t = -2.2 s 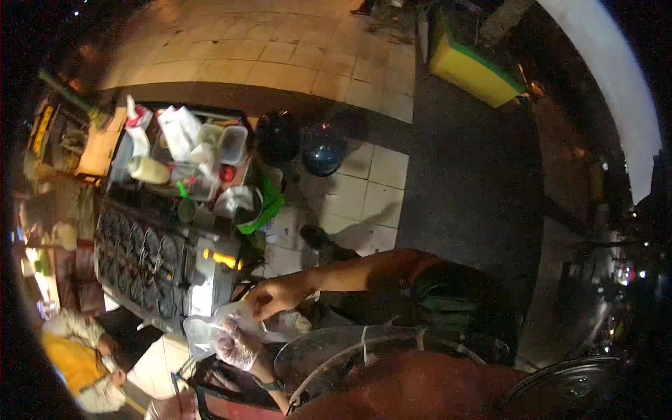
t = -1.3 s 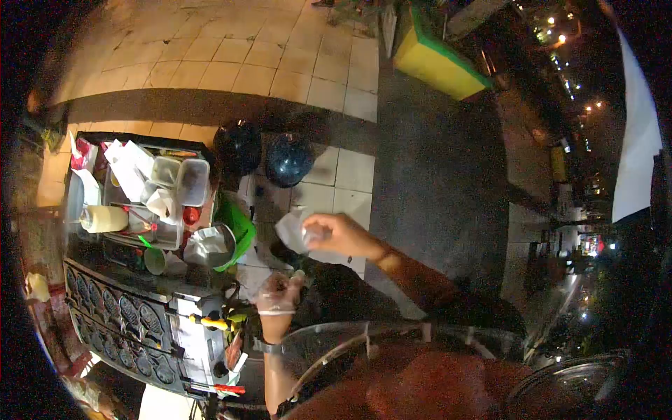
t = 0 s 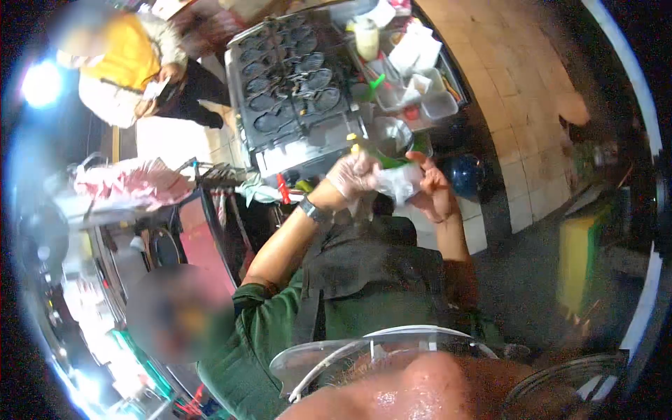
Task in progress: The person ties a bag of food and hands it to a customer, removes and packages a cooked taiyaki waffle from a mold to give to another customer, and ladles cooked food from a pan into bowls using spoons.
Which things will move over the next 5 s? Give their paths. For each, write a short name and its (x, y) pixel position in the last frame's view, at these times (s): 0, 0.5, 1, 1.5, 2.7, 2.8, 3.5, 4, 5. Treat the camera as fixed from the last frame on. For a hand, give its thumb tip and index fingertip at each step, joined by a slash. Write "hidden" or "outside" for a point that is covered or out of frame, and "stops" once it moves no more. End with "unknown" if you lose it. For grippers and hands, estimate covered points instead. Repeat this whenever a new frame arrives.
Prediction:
translucent plastic bag: (399, 182) (288, 166) (356, 88) (360, 79) (399, 73) (402, 68) (408, 47) (391, 34) (388, 25)
white paper taiyaki packets: (410, 55) (410, 55) (410, 55) (410, 55) (416, 47) (416, 49) (411, 26) (387, 38) (381, 35)
left hand: (380, 183)/(362, 172) (286, 167)/(265, 157) (326, 84)/(325, 69) (340, 80)/(344, 67) (381, 64)/(386, 61) (386, 51)/(390, 45) (370, 32)/(375, 28) (368, 25)/(374, 17) outside
right hand: (423, 175)/(411, 157) (314, 169)/(301, 154) (398, 81)/(386, 68) (409, 92)/(396, 78) (447, 38)/(442, 27) (445, 49)/(439, 35) (432, 16)/(433, 5) (415, 16)/(405, 9) (400, 19)/(394, 9)

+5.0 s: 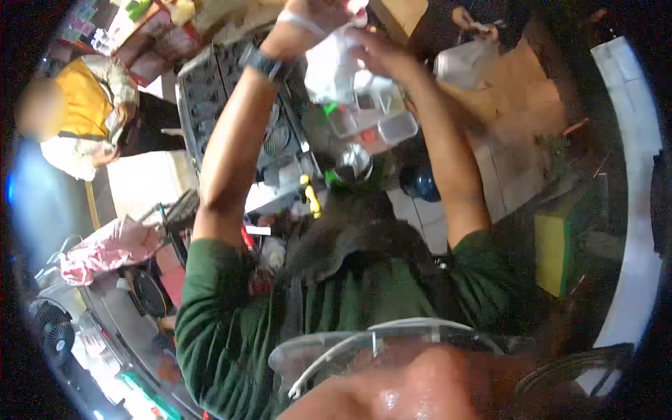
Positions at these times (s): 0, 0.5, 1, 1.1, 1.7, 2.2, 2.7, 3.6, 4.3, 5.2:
translucent plastic bag: (331, 68) (370, 55) (386, 70) (384, 70) (397, 69) (417, 70) (443, 37) hidden hidden hidden
white paper taiyaki packets: (331, 63) (371, 49) (379, 59) (376, 60) (390, 59) (413, 66) hidden hidden hidden hidden
small folded banknotes: hidden (435, 11) (435, 11) (435, 11) (463, 47) (485, 39) (417, 70) (288, 152) (193, 319) (198, 320)
left hand: outside (345, 58)/(368, 52) (368, 58)/(386, 55) (366, 60)/(383, 56) (378, 56)/(393, 52) (394, 59)/(412, 56) (422, 24)/(440, 25) (285, 163)/(277, 152) (189, 315)/(188, 308) (192, 324)/(192, 318)
right hand: (348, 52)/(341, 38) (383, 67)/(388, 45) (446, 41)/(434, 43) (451, 29)/(430, 42) (459, 51)/(447, 50) (481, 48)/(470, 45) (526, 43)/(511, 31) (297, 160)/(294, 152) (193, 314)/(190, 310) (244, 291)/(233, 282)

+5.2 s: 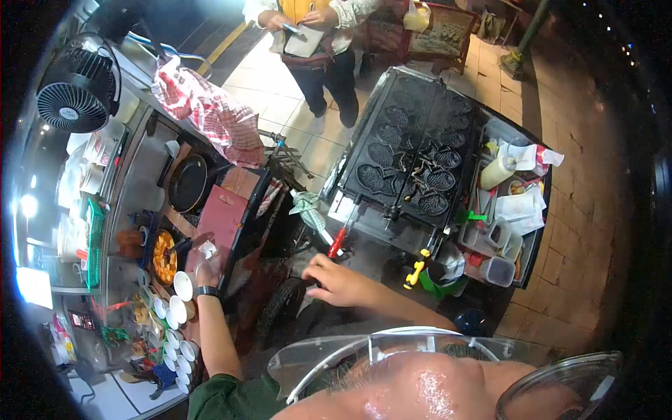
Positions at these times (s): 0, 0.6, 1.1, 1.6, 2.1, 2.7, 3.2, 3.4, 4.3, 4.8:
translucent plastic bag: hidden hidden hidden hidden (50, 220) (328, 205) (480, 202) (480, 207) (510, 233) (509, 227)
white paper taiyaki packets: (521, 210) (521, 210) (521, 210) (521, 210) (521, 210) (521, 210) (521, 210) (521, 210) (523, 205) (535, 201)
left hand: (199, 248)/(205, 243) (393, 280)/(392, 269) (386, 284)/(388, 280) (250, 303)/(246, 300) (154, 319)/(155, 310) (294, 211)/(280, 195) (465, 194)/(464, 179) (451, 206)/(460, 196) (510, 214)/(531, 213) (520, 211)/(529, 214)
right hand: (311, 294)/(309, 278) (403, 276)/(412, 266) (398, 281)/(403, 275) (123, 257)/(120, 253) (69, 210)/(60, 207) (373, 240)/(375, 220) (487, 224)/(492, 217) (492, 232)/(493, 220) (532, 212)/(535, 208) (532, 219)/(534, 219)

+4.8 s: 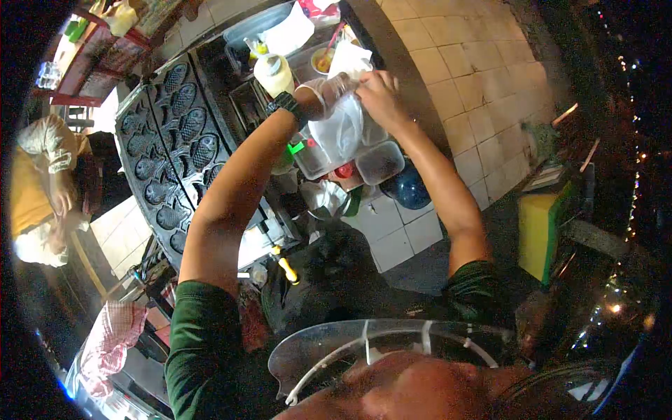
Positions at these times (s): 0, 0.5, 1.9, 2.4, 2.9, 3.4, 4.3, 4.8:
translucent plastic bag: (338, 126) (336, 136) (333, 142) (330, 139) (326, 152) (224, 220) (154, 283) (139, 316)
white paper taiyaki packets: (351, 61) (356, 70) (339, 79) (340, 77) (344, 71) (364, 74) (75, 282) (135, 291)
left hand: (336, 96)/(353, 86) (342, 102)/(348, 94) (328, 110)/(333, 102) (324, 108)/(329, 88) (291, 151)/(296, 136) (190, 226)/(176, 196) (143, 312)/(129, 254) (108, 304)/(84, 289)
right hand: (359, 91)/(363, 88) (370, 59)/(364, 45) (343, 85)/(326, 86) (339, 81)/(338, 81) (359, 69)/(356, 70) (376, 58)/(368, 63) unknown

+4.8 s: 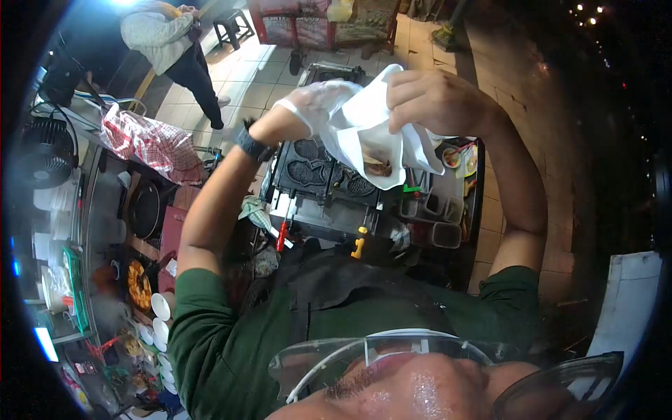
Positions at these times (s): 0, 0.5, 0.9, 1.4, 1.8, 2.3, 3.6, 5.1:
translucent plastic bag: (352, 142) (371, 138) (370, 123) (364, 146) (337, 161) (317, 141) (271, 129) (246, 93)
white paper taiyaki packets: (383, 131) (378, 141) (372, 130) (355, 147) (334, 146) (310, 144) (267, 127) hidden
blue banknote: hidden hidden hidden hidden hidden hidden (211, 80) (209, 50)
left hand: (337, 113)/(355, 91) (342, 89)/(343, 83) (362, 59)/(383, 53) (328, 109)/(329, 93) (304, 119)/(302, 95) (290, 144)/(317, 128) (254, 126)/(273, 114) (229, 102)/(242, 88)
right hand: (409, 122)/(403, 125) (402, 114)/(390, 119) (389, 106)/(380, 105) (371, 126)/(363, 118) (341, 121)/(339, 115) (328, 122)/(319, 120) (265, 101)/(257, 98) (214, 44)/(205, 51)

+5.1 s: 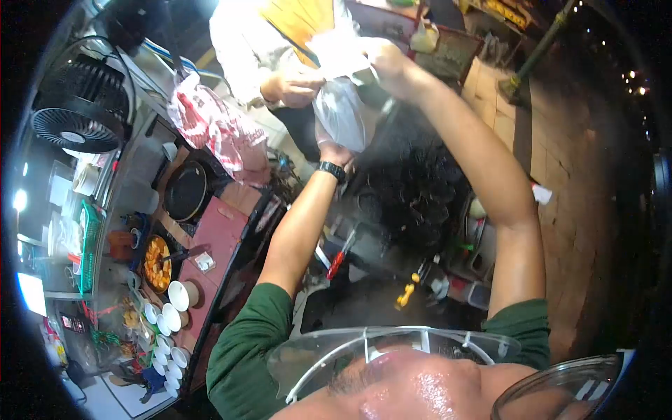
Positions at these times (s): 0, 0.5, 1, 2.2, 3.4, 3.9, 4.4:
small folded banknotes: (205, 262) (205, 262) (205, 262) (205, 262) (205, 262) (204, 264) (174, 305)
translucent plastic bag: (342, 110) (323, 79) hidden hidden hidden hidden hidden
blue banknote: (344, 58) (382, 98) (426, 179) (218, 391) hidden hidden hidden
left hand: (321, 113)/(340, 103) (308, 86)/(325, 74) (317, 105)/(334, 104) (215, 366)/(214, 365) (186, 370)/(187, 368) (218, 369)/(218, 367) (220, 368)/(217, 366)
right hand: (348, 51)/(332, 54) (400, 95)/(381, 92) (438, 179)/(428, 170) (224, 386)/(222, 382) (206, 265)/(207, 253) (209, 262)/(206, 256) (179, 307)/(175, 299)

